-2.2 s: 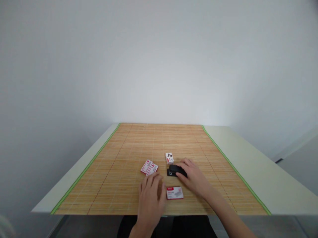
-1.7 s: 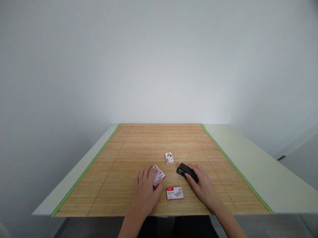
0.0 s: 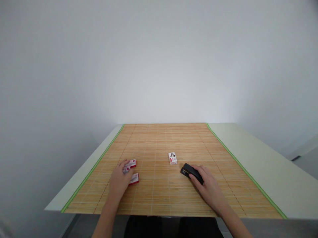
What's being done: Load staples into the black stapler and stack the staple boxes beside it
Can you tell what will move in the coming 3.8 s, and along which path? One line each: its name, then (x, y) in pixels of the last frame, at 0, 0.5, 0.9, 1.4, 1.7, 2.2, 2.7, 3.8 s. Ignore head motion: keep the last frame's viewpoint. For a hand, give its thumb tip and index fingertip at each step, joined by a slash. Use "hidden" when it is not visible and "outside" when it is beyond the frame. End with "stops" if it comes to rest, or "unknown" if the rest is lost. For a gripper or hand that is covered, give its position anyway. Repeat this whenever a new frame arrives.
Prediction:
black stapler: (192, 173) (192, 173) (192, 173) (193, 174) (192, 173) (175, 180) (146, 172) (135, 171)
red and white staple box: (134, 178) (132, 180) (133, 175) (132, 176) (132, 176) (132, 176) (132, 176) (130, 174)
red-bordered white staple box: (131, 163) (127, 166) (124, 166) (120, 169) (120, 169) (122, 167) (122, 166) (122, 164)
red-bordered white staple box: (127, 170) (125, 175) (122, 178) (118, 181) (118, 181) (124, 177) (121, 175) (122, 173)
small white box with black picture: (172, 158) (172, 158) (172, 158) (168, 159) (139, 159) (132, 160) stops
left hand: (130, 168)/(129, 161) (136, 179)/(126, 166) (140, 171)/(128, 162) (169, 160)/(171, 157) (143, 160)/(145, 156) (124, 165)/(124, 158) (126, 168)/(126, 161) (124, 167)/(125, 161)
right hand: (193, 176)/(190, 168) (193, 175)/(190, 169) (193, 175)/(191, 168) (193, 176)/(191, 169) (193, 175)/(191, 169) (176, 194)/(173, 177) (146, 186)/(147, 171) (133, 187)/(138, 169)

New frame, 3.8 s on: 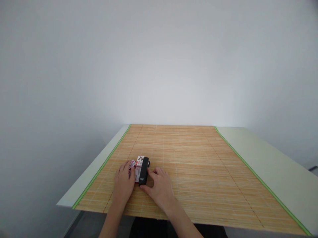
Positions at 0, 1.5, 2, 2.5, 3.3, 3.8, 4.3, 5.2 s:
left hand: (133, 167)/(133, 161) (181, 177)/(179, 165) unknown
right hand: (142, 188)/(147, 169) (186, 178)/(187, 164) stops

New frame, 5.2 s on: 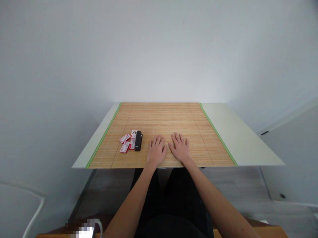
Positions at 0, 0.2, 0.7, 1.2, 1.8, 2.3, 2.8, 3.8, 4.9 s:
black stapler: (139, 141) (139, 141) (139, 141) (139, 141) (145, 138) (166, 138) (162, 136) (174, 137) (174, 137)
red and white staple box: (132, 143) (132, 143) (132, 143) (132, 143) (132, 143) (132, 143) (132, 143) (133, 143) (169, 149)

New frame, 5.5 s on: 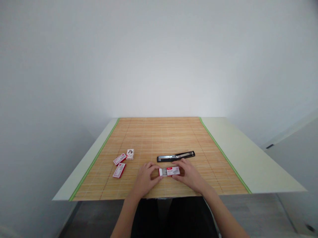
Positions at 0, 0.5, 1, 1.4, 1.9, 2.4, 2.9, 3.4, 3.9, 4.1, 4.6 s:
black stapler: (175, 157) (175, 157) (175, 157) (175, 157) (175, 157) (175, 157) (177, 163) (179, 165) stops
red and white staple box: (171, 171) (165, 172) (160, 172) (166, 170) (169, 171) (170, 176) stops
left hand: (161, 177)/(162, 170) (162, 177)/(162, 170) (162, 176)/(162, 170) (162, 176)/(162, 169) (165, 177)/(165, 168) (159, 164)/(158, 156) (164, 168)/(164, 162) (166, 171)/(166, 164) stops
right hand: (175, 175)/(172, 165) (167, 172)/(166, 172) (163, 170)/(163, 172) (174, 167)/(174, 169) (177, 174)/(174, 168) (170, 172)/(167, 167) (167, 168)/(165, 166) (166, 167)/(165, 166) (171, 169)/(171, 167) (171, 171)/(170, 168) (196, 164)/(197, 150)

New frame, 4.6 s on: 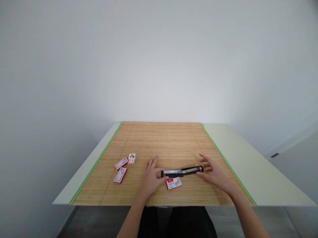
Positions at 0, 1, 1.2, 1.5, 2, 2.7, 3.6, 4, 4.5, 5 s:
black stapler: (181, 172) (171, 171) (171, 171) (172, 172) (182, 167) (184, 170) (177, 173) stops
red and white staple box: (174, 183) (174, 183) (174, 183) (174, 183) (175, 184) (165, 179) (172, 179) stops
left hand: (167, 178)/(167, 171) (167, 177)/(167, 171) (167, 177)/(167, 171) (167, 176)/(166, 169) (174, 193)/(180, 178) (165, 189)/(165, 172) (175, 189)/(175, 173) (178, 191)/(176, 173) (134, 163)/(132, 156) (126, 159)/(121, 154)
right hand: (199, 172)/(199, 157) (174, 170)/(176, 171) (171, 171)/(171, 172) (173, 174)/(170, 169) (184, 170)/(182, 165) (185, 173)/(184, 170) (181, 188)/(178, 178) (181, 188)/(179, 175) (183, 187)/(183, 171) (183, 187)/(183, 171)

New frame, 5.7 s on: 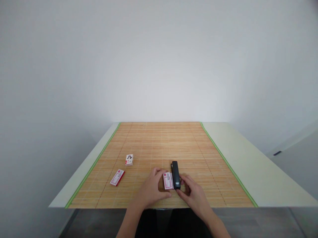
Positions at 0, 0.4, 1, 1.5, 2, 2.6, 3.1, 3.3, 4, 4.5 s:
black stapler: (176, 175) (176, 175) (176, 175) (176, 175) (176, 175) (176, 175) (176, 175) (176, 175) (176, 175) (188, 175)
red-bordered white staple box: (117, 177) (117, 177) (118, 178) (165, 178) (170, 180) (170, 179) (170, 179) (170, 179) (170, 179) (183, 178)
small white box with black picture: (129, 159) (129, 159) (129, 159) (129, 159) (129, 159) (147, 159) (168, 164) (169, 165) (168, 165) (180, 164)
left hand: (172, 195)/(169, 172) (174, 195)/(173, 172) (116, 187)/(122, 170) (169, 188)/(169, 172) (172, 186)/(167, 163) (146, 155)/(146, 157) (168, 161)/(168, 163) (168, 162)/(169, 165) (166, 191)/(167, 170) (182, 191)/(182, 171)
right hand: (181, 190)/(178, 176) (181, 190)/(178, 177) (181, 190)/(178, 175) (180, 189)/(178, 177) (180, 191)/(178, 175) (175, 191)/(179, 172) (175, 190)/(178, 172) (175, 189)/(178, 172) (176, 189)/(178, 172) (190, 188)/(188, 172)

